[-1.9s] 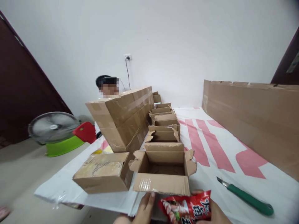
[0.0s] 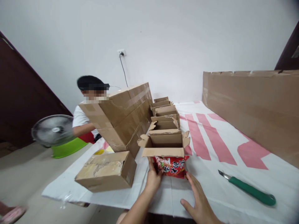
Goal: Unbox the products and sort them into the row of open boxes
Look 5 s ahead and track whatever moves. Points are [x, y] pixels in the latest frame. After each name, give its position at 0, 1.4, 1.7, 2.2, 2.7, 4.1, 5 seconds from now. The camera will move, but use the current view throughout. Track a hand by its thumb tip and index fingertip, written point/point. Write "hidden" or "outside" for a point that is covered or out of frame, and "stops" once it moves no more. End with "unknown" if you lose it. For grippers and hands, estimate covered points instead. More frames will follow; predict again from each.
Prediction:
red snack bag: [171, 166] [163, 150] [162, 146] [161, 142] stops
open empty cardboard box: [164, 149] [163, 138] [163, 134] stops
taped cardboard box: [107, 171] [107, 171] [107, 171] [107, 171] [107, 171] [147, 177] [187, 181]
green utility knife: [248, 189] [248, 189] [248, 189] [248, 189] [248, 189] [248, 189] [240, 186]
left hand: [161, 169]/[148, 157] [160, 156]/[162, 145] [160, 151]/[162, 141] [162, 148]/[162, 138] [181, 176]/[180, 167] [126, 171]/[126, 168] [163, 186]/[163, 177]
right hand: [183, 198]/[187, 175] [186, 196]/[182, 187] [186, 197]/[182, 187] [188, 193]/[186, 183] [194, 187]/[194, 178] [189, 196]/[188, 181] [242, 187]/[236, 179]

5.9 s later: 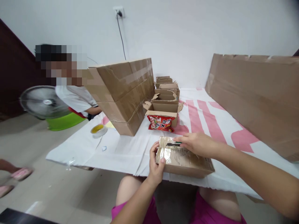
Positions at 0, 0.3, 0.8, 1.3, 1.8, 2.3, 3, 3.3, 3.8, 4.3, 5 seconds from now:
taped cardboard box: [185, 158] [185, 158] [185, 161] [185, 160] [186, 160] [185, 160] [184, 161] [184, 161] [184, 164] [188, 166] [188, 165]
green utility knife: [185, 144] [184, 147] [201, 152] [221, 160] [237, 167] [234, 164] [237, 166] stops
left hand: [163, 158]/[158, 145] [162, 158]/[158, 145] [162, 157]/[159, 144] [162, 157]/[160, 145] [161, 157]/[161, 145] [164, 159]/[164, 150] [165, 162]/[165, 153] [156, 164]/[165, 156] [159, 157]/[161, 153] [172, 168]/[177, 158] [172, 167]/[175, 161]
right hand: [181, 145]/[173, 141] [179, 147]/[172, 146] [200, 153]/[192, 151] unknown

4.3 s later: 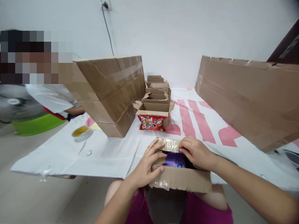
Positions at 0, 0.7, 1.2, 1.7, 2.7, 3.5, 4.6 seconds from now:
taped cardboard box: [180, 164] [180, 163] [180, 163] [181, 164] [180, 164] [180, 162] [180, 155]
left hand: [164, 168]/[168, 158] [164, 167]/[166, 161] [164, 168]/[167, 160] [164, 168]/[166, 160] [164, 168]/[166, 160] [164, 166]/[164, 153] [157, 140]/[162, 133]
right hand: [181, 148]/[180, 151] [180, 143]/[178, 145] [177, 140]/[178, 143] [176, 137]/[176, 138] [214, 136]/[212, 136] [225, 220]/[217, 207] [214, 201]/[214, 203]

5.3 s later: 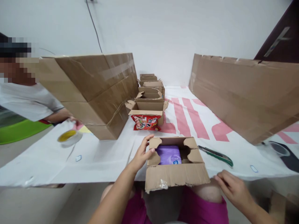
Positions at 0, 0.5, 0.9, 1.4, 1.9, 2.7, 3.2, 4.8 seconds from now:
taped cardboard box: [174, 161] [173, 162] [174, 160] [172, 158] [171, 153] [165, 152] [162, 149] [167, 145]
purple tissue pack: [169, 156] [169, 156] [169, 156] [169, 156] [169, 156] [169, 156] [161, 151] [159, 147]
left hand: [154, 148]/[154, 136] [151, 148]/[151, 136] [143, 160]/[144, 137] [155, 180]/[143, 140] [135, 143]/[136, 128] [145, 162]/[145, 150] [132, 159]/[138, 142] [156, 165]/[150, 142]
right hand: [216, 178]/[216, 180] [185, 175]/[183, 164] [197, 151]/[195, 144] [198, 153]/[195, 137] [190, 158]/[192, 138] [189, 158]/[192, 137] [174, 167]/[187, 139] [164, 152]/[169, 145]

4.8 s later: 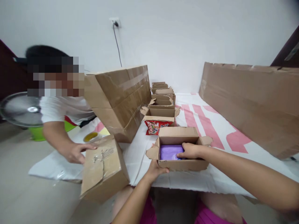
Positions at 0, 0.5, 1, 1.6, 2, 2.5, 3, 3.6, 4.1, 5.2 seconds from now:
taped cardboard box: [180, 151] hidden hidden [167, 139] [173, 138] [173, 138] [173, 138] [173, 138] [170, 134] [157, 116]
purple tissue pack: [171, 153] [177, 154] [213, 143] [202, 161] [217, 168] [197, 114] [199, 138] [180, 170] [170, 159] [158, 130]
right hand: [177, 158]/[181, 152] [183, 153]/[187, 150] [224, 141]/[226, 139] [209, 164]/[210, 160] [225, 172]/[227, 163] [204, 117]/[206, 112] [201, 145]/[208, 130] [189, 176]/[189, 164] [182, 165]/[181, 161] [185, 167]/[182, 164]

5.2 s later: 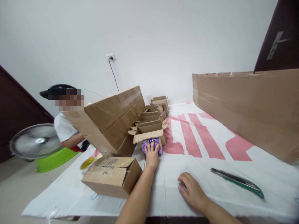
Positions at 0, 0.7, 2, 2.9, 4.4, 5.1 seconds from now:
green utility knife: [238, 182] [238, 182] [238, 182] [228, 158] [234, 178] hidden
taped cardboard box: [112, 176] [112, 176] [181, 170] [179, 170] hidden [179, 172]
left hand: [155, 155]/[159, 144] [140, 193]/[142, 187] [160, 170]/[162, 162] [158, 172]/[160, 160] unknown
right hand: [182, 187]/[179, 183] [182, 187]/[179, 187] [205, 179]/[203, 167] [228, 162]/[227, 153] [229, 175]/[223, 169] [194, 166]/[190, 165]

